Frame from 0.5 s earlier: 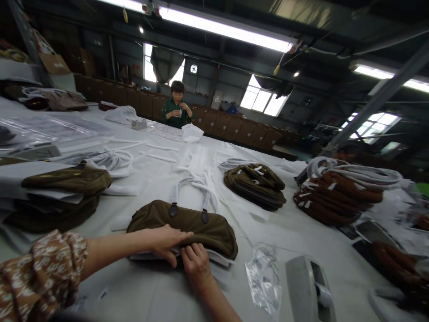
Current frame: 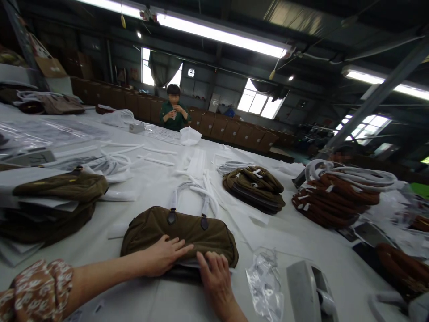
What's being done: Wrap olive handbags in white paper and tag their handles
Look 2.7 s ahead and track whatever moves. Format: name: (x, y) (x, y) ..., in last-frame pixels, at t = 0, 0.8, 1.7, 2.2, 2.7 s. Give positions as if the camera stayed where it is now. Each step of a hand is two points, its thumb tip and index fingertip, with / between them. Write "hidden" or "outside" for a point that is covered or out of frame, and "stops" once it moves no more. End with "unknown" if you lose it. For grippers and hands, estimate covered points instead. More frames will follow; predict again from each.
left hand: (173, 260)/(194, 245) (169, 263)/(194, 255) (180, 254)/(196, 251) unknown
right hand: (201, 261)/(197, 251) (212, 261)/(202, 253) (195, 202)/(194, 205) unknown

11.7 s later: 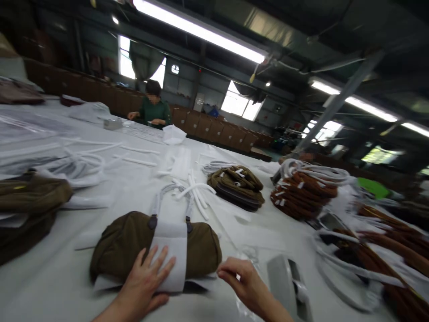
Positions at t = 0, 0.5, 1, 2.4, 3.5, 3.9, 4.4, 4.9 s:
left hand: (162, 293)/(176, 258) (164, 285)/(178, 254) (162, 288)/(177, 255) (162, 289)/(171, 267) (163, 287)/(177, 257) stops
right hand: (219, 269)/(216, 278) (154, 226)/(154, 222) unknown

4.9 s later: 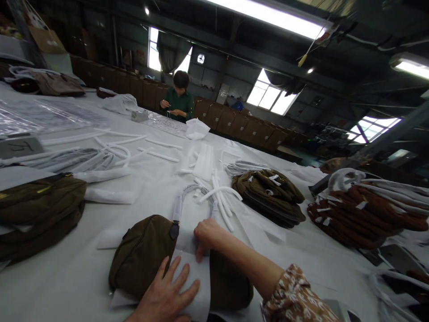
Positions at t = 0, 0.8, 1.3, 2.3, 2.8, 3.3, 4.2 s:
olive handbag: (181, 267) (188, 267) (193, 268) (192, 272) (182, 249) (188, 265) (175, 276)
white wrapping paper sheet: (192, 270) (193, 272) (187, 270) (195, 270) (198, 246) (194, 268) (193, 286)
left hand: (182, 320)/(201, 283) (179, 317)/(189, 269) (153, 288)/(153, 293) (140, 259)/(136, 268) (145, 270)/(142, 276) unknown
right hand: (199, 258)/(201, 242) (198, 267)/(198, 244) (186, 277)/(188, 252) (158, 274)/(152, 283) unknown

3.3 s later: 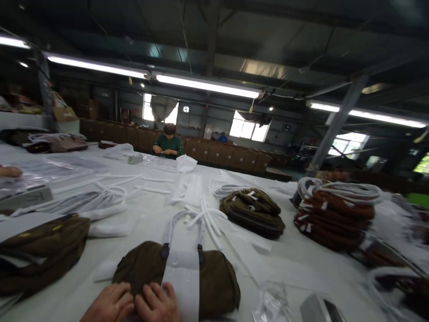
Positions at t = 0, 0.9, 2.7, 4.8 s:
olive handbag: (178, 279) (166, 285) (180, 275) outside
white wrapping paper sheet: (182, 279) (181, 291) (179, 277) outside
right hand: (134, 313)/(134, 298) (235, 294)/(235, 312) (198, 290)/(196, 276) (210, 287)/(207, 275)

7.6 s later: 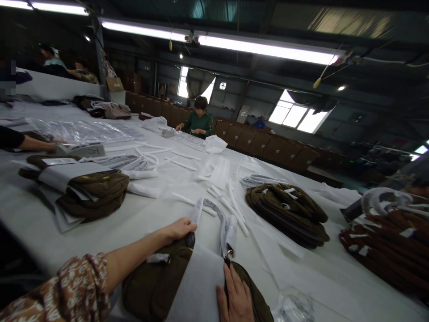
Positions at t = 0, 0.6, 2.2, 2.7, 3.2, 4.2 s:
olive handbag: (196, 288) (186, 291) (180, 302) (180, 302) (180, 302) (179, 278)
white wrapping paper sheet: (200, 286) (195, 293) (187, 285) stops
left hand: (198, 227)/(193, 234) (199, 227)/(194, 235) (228, 289)/outside (229, 318)/(227, 319) (223, 317)/(229, 305) (180, 231)/(177, 231)

